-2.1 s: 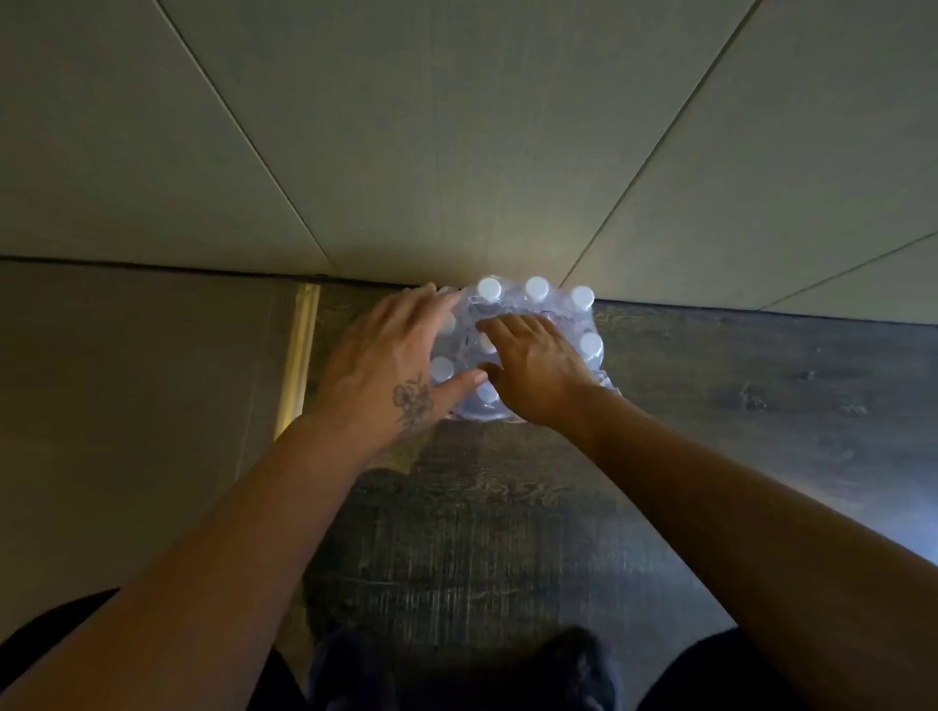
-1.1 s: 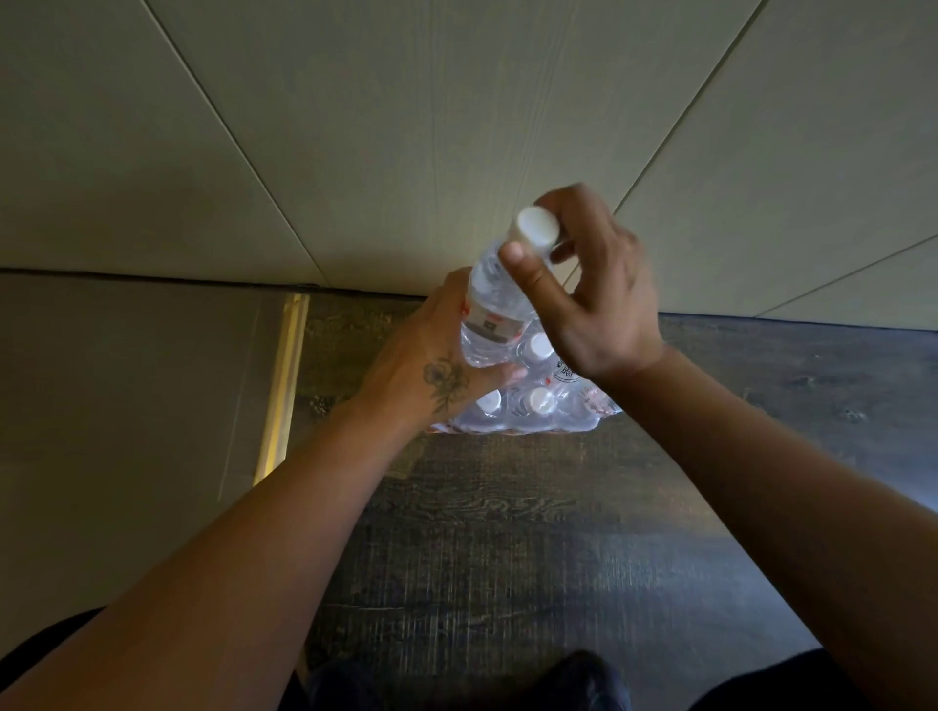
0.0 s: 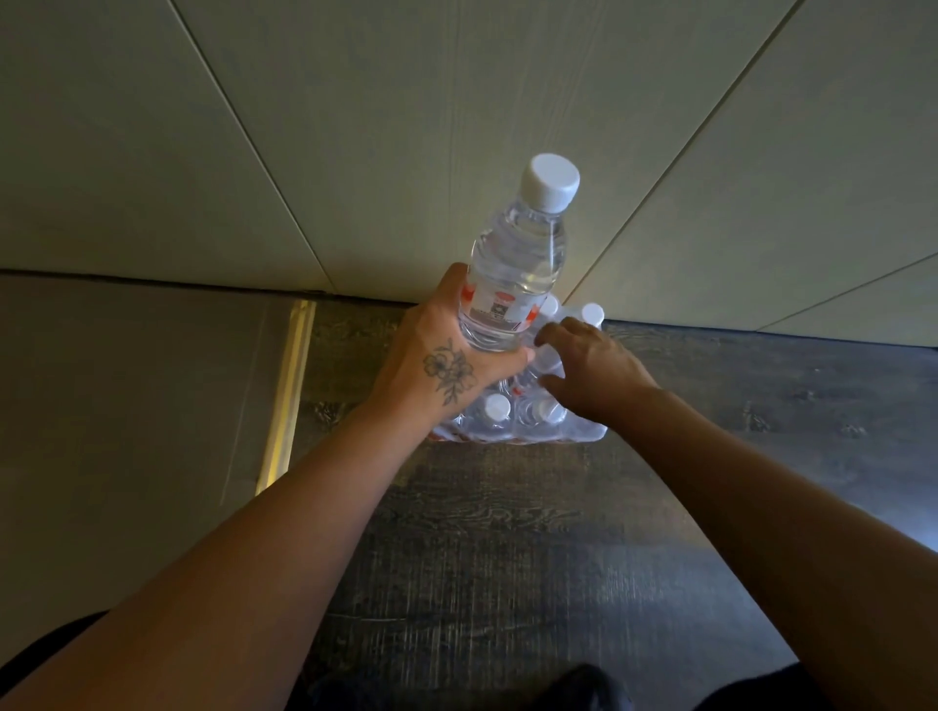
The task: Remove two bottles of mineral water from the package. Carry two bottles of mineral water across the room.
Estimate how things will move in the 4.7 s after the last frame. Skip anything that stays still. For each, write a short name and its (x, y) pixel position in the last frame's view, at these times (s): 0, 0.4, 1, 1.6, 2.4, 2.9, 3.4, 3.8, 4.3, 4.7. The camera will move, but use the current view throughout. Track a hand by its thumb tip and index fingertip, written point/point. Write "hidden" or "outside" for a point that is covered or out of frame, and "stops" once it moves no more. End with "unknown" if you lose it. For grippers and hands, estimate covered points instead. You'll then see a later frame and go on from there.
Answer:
clear water bottle with red-white label: (509, 289) (504, 290) (468, 267) (507, 266) (508, 258) (479, 233) (471, 231) outside hidden hidden
clear water bottle with red-white label: (539, 369) (545, 363) (571, 281) (578, 266) (575, 265) (580, 249) (609, 239) hidden hidden hidden
left hand: (533, 346)/(490, 297) (526, 348)/(487, 295) (505, 335)/(473, 274) (538, 349)/(512, 275) (545, 339)/(512, 274) (521, 316)/(488, 253) (528, 323)/(481, 268) (879, 80)/(582, 35) unknown
right hand: (540, 376)/(539, 342) (546, 348)/(548, 328) (595, 211)/(593, 200) (596, 210)/(590, 183) (514, 306)/(530, 284) (528, 342)/(565, 282) (540, 340)/(570, 311) outside/(863, 131) unknown

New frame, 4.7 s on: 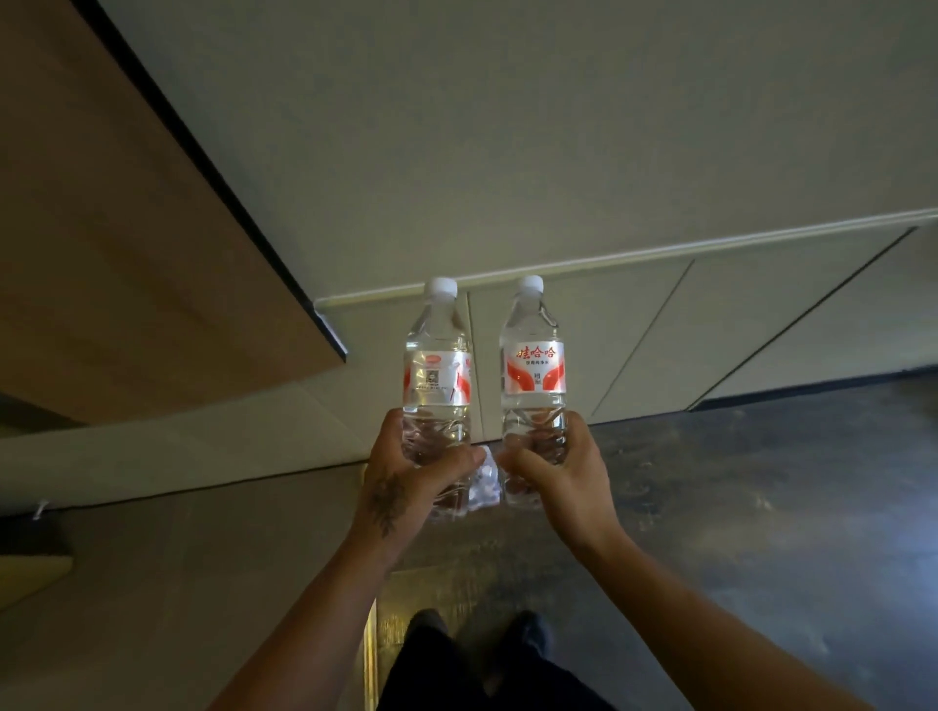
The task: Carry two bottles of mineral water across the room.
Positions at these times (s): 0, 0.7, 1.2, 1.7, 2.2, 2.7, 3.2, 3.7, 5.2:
clear water bottle with red-white label: (437, 393) (663, 416) outside outside outside outside outside outside outside
clear water bottle with red-white label: (533, 388) (795, 518) outside outside outside outside outside outside outside
left hand: (480, 456)/(444, 408) (658, 495)/(653, 435) outside outside outside outside outside outside outside
right hand: (504, 458)/(525, 425) (700, 534)/(758, 528) outside outside outside outside outside outside outside

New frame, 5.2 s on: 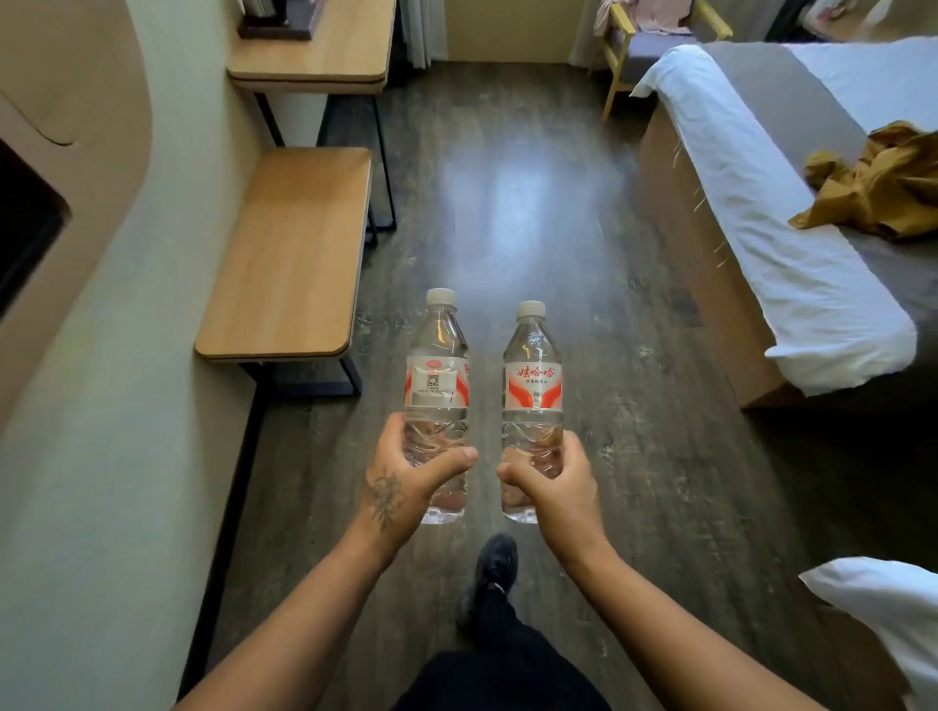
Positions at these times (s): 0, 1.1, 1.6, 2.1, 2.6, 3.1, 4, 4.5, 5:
clear water bottle with red-white label: (437, 405) (435, 119) (425, 63) (445, 11) outside outside outside outside outside
clear water bottle with red-white label: (532, 409) (501, 141) (485, 74) (496, 22) outside outside outside outside outside
left hand: (476, 454)/(443, 416) (457, 130)/(441, 141) (442, 68)/(429, 85) (463, 10)/(447, 31) outside outside outside outside outside
right hand: (502, 472)/(522, 440) (481, 167)/(495, 171) (467, 90)/(481, 101) (484, 34)/(492, 44) (487, 5)/(495, 13) outside outside outside outside

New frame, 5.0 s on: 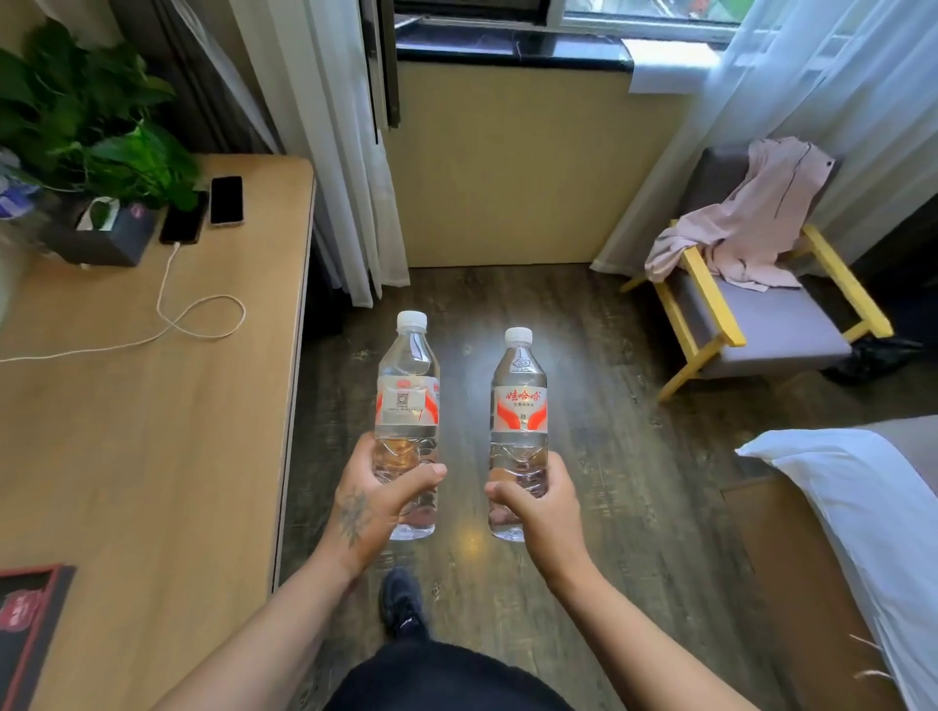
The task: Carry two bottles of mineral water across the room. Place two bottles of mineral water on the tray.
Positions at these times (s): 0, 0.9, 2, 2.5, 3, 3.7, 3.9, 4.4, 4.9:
clear water bottle with red-white label: (407, 422) (328, 344) outside outside outside outside outside outside outside
clear water bottle with red-white label: (519, 431) (428, 311) (51, 599) outside outside outside outside outside outside
left hand: (440, 470)/(411, 431) (372, 371)/(344, 363) outside outside outside outside outside outside outside
right hand: (489, 490)/(508, 468) (423, 358)/(429, 340) (123, 643)/(121, 600) outside/(12, 626) outside outside outside outside outside

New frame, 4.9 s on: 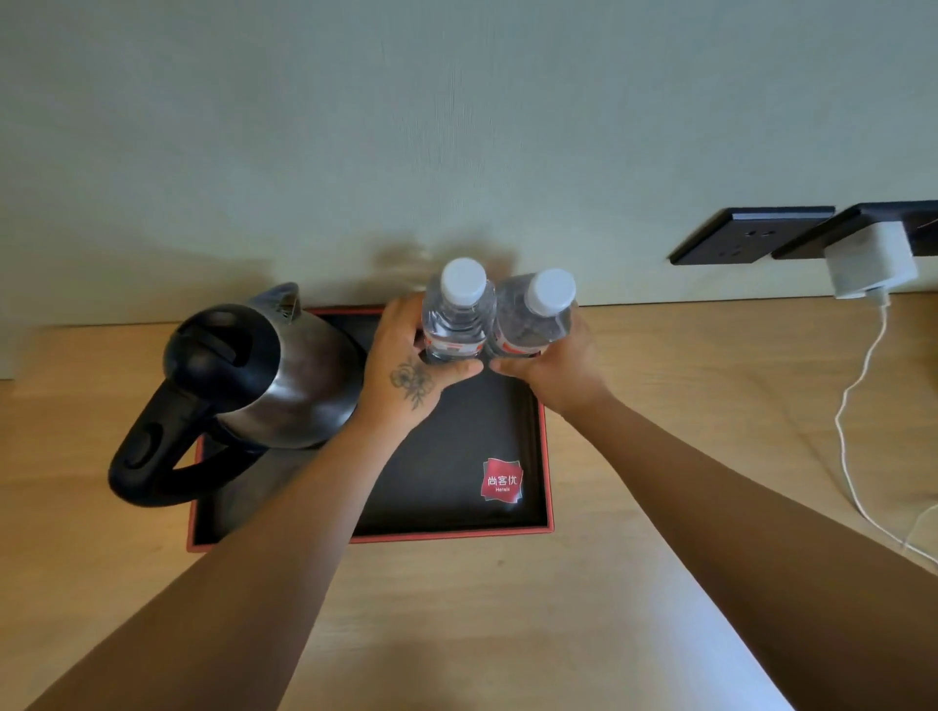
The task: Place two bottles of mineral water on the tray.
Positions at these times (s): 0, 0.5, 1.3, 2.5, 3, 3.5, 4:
left hand: (476, 371)/(448, 309) (484, 358)/(447, 295) (456, 330)/(485, 251) (493, 303)/(445, 265) (487, 307)/(452, 276) (488, 320)/(432, 271) (481, 401)/(451, 361)
right hand: (492, 364)/(528, 301) (488, 362)/(524, 290) (525, 312)/(535, 255) (520, 303)/(537, 271) (524, 301)/(538, 264) (524, 302)/(550, 250) (497, 378)/(534, 331)

